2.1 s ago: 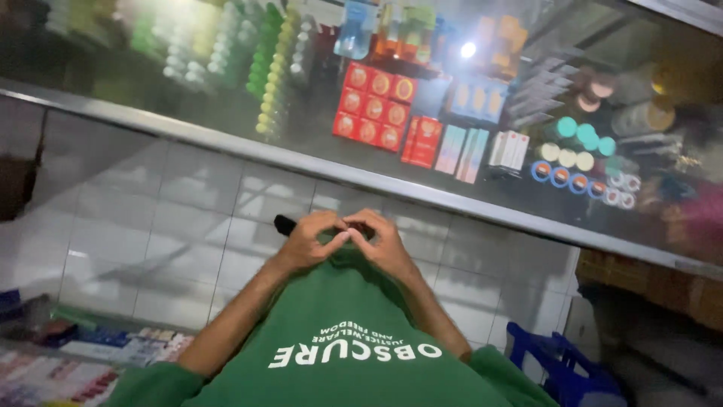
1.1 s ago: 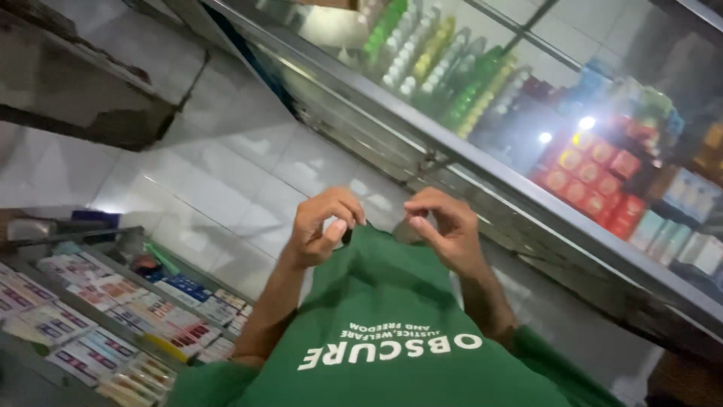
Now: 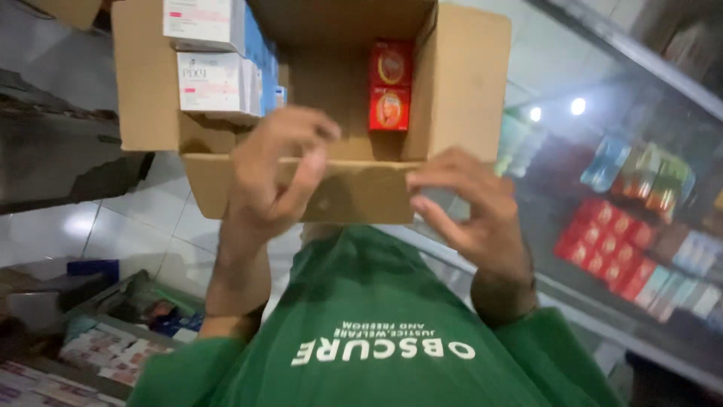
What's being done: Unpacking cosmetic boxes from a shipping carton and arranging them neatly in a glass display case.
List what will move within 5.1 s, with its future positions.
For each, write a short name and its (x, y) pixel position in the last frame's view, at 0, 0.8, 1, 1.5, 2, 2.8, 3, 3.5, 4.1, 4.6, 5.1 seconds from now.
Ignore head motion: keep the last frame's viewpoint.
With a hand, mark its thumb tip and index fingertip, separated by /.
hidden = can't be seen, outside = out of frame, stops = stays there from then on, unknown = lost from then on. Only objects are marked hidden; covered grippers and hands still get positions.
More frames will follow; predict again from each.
red pearl cream box: (389, 110) (344, 99) (333, 97) (306, 90) (331, 159) (529, 384) outside outside outside outside outside
left hand: (318, 146)/(319, 152) (280, 98)/(297, 35) (284, 105)/(299, 41) (270, 92)/(293, 33) (300, 153)/(348, 93) outside/(544, 343) outside outside outside outside outside
right hand: (410, 202)/(408, 180) (368, 112)/(371, 115) (366, 104)/(367, 110) (336, 113)/(326, 94) (350, 210)/(372, 144) (496, 394)/(579, 354) outside outside outside outside outside

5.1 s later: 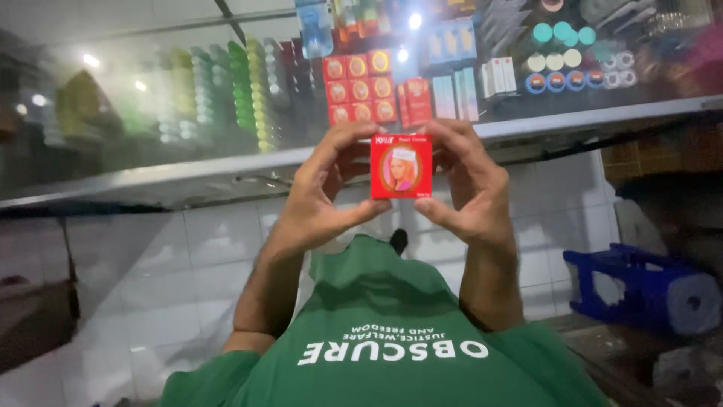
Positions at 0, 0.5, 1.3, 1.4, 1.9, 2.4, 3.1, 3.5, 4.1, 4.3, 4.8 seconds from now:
red pearl cream box: (401, 166) (441, 173) (382, 188) (378, 181) (340, 75) (356, 56) (355, 56) (356, 51) (348, 54) stops
left hand: (396, 207)/(377, 127) (448, 213)/(418, 147) (385, 207)/(370, 177) (378, 197)/(365, 169) (345, 84)/(329, 55) (356, 74)/(347, 43) (357, 59)/(348, 48) (356, 58)/(350, 47) (351, 156)/(354, 154) (372, 171)/(369, 169) (399, 184)/(397, 191)
right hand: (408, 207)/(426, 124) (461, 210)/(463, 138) (393, 200)/(390, 171) (390, 192)/(386, 164) (388, 66)/(382, 51) (383, 59)/(376, 54) (378, 57)/(375, 59) (379, 54)/(375, 54) (391, 147)/(390, 147) (381, 172)/(375, 166) (405, 182)/(396, 173)

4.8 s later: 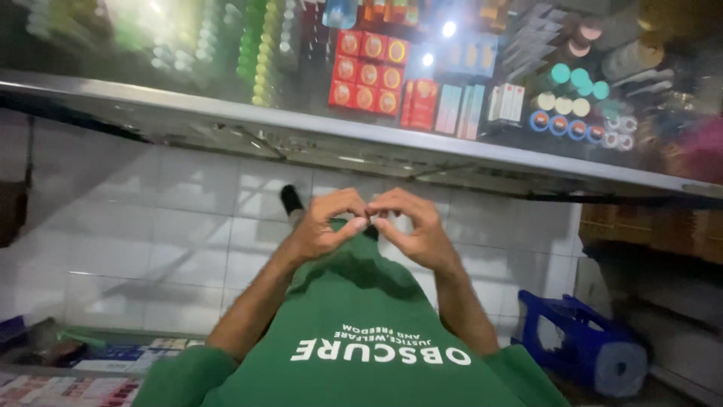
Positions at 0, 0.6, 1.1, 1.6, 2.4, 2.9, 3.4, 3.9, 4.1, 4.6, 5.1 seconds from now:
left hand: (367, 221)/(363, 226) (145, 239)/(159, 240) outside outside outside outside outside outside outside outside outside
right hand: (375, 221)/(368, 209) (163, 234)/(151, 224) outside outside outside outside outside outside outside outside outside

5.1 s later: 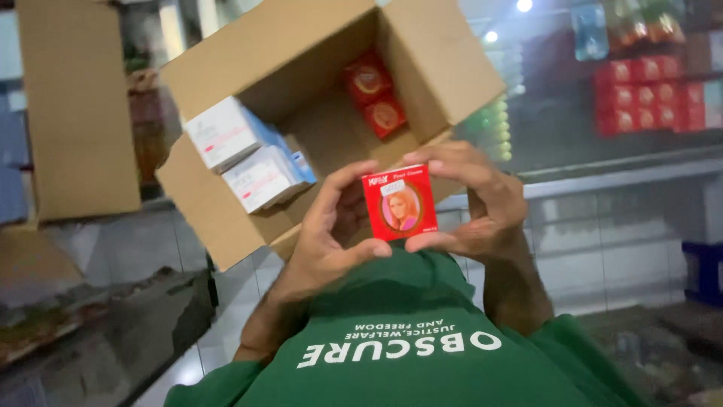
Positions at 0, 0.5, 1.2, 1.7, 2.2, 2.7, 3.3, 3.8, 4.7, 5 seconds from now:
red pearl cream box: (400, 202) (646, 288) (612, 210) (606, 88) (607, 64) (614, 62) (632, 56) (635, 53) stops
left hand: (387, 259)/(371, 161) (618, 319)/(608, 247) (611, 214)/(593, 194) (605, 96)/(592, 79) (611, 63)/(590, 60) (611, 65)/(601, 53) (632, 54)/(622, 60) (640, 51)/(621, 59) (695, 174)/(685, 173) (711, 190)/(694, 186)
right hand: (401, 252)/(427, 164) (639, 318)/(687, 263) (662, 232)/(677, 209) (681, 101)/(697, 82) (661, 68)/(665, 57) (647, 75)/(652, 62) (644, 77)/(649, 61) (646, 75)/(650, 60) (711, 189)/(707, 183) outside

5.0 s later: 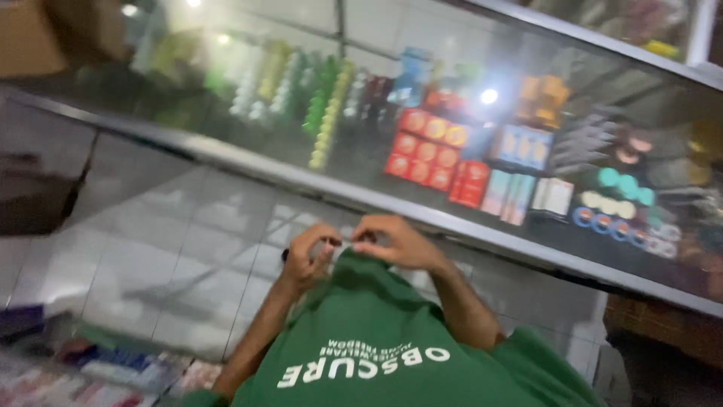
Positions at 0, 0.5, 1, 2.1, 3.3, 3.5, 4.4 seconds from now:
red pearl cream box: hidden hidden outside outside outside outside (103, 197)
left hand: (335, 246)/(340, 241) (98, 238)/(129, 234) outside outside outside outside (90, 235)/(128, 169)
right hand: (356, 250)/(354, 243) (143, 247)/(139, 244) (9, 134)/(19, 131) outside outside outside (111, 229)/(141, 177)

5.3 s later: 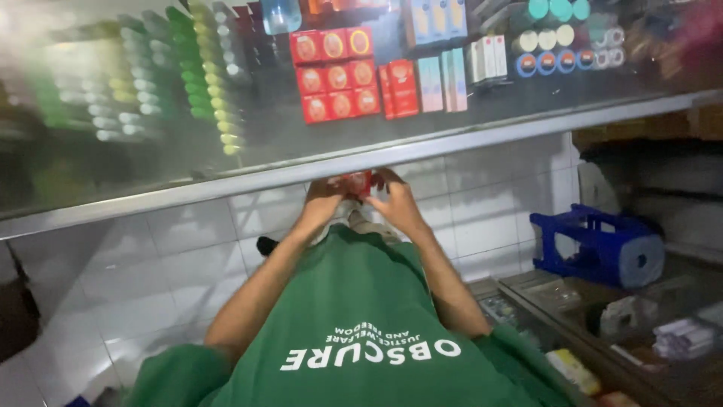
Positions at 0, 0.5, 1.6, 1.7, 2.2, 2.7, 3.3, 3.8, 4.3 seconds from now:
red pearl cream box: (354, 183) (367, 84) (356, 67) (357, 68) (357, 68) (358, 68) (360, 59) stops
left hand: (354, 183)/(352, 178) (347, 110)/(341, 95) (347, 81)/(345, 71) (347, 82)/(344, 73) (349, 83)/(347, 71) (349, 81)/(350, 72) (354, 130)/(347, 120) (317, 200)/(315, 211) outside/(44, 405)
right hand: (364, 200)/(371, 167) (371, 98)/(378, 63) (362, 80)/(361, 65) (365, 79)/(361, 66) (362, 82)/(361, 66) (366, 82)/(362, 64) (371, 124)/(373, 88) (334, 213)/(318, 200) (81, 399)/(47, 394)

